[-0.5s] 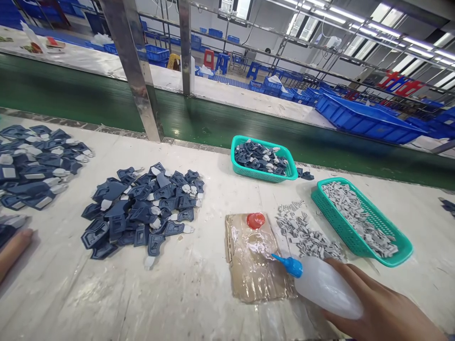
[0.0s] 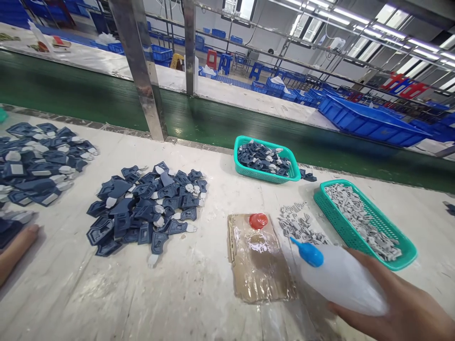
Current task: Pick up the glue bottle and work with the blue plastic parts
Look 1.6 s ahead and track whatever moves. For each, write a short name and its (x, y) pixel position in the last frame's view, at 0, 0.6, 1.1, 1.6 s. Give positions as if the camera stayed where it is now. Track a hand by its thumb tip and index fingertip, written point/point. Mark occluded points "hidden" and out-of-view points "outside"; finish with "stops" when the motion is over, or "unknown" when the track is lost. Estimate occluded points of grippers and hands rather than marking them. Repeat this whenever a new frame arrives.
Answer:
white glue bottle with blue nozzle: (340, 278) (245, 121) (161, 127) (156, 134)
right hand: (336, 290)/(339, 253) (211, 119)/(241, 94) (145, 109)/(152, 106) (139, 118)/(151, 115)

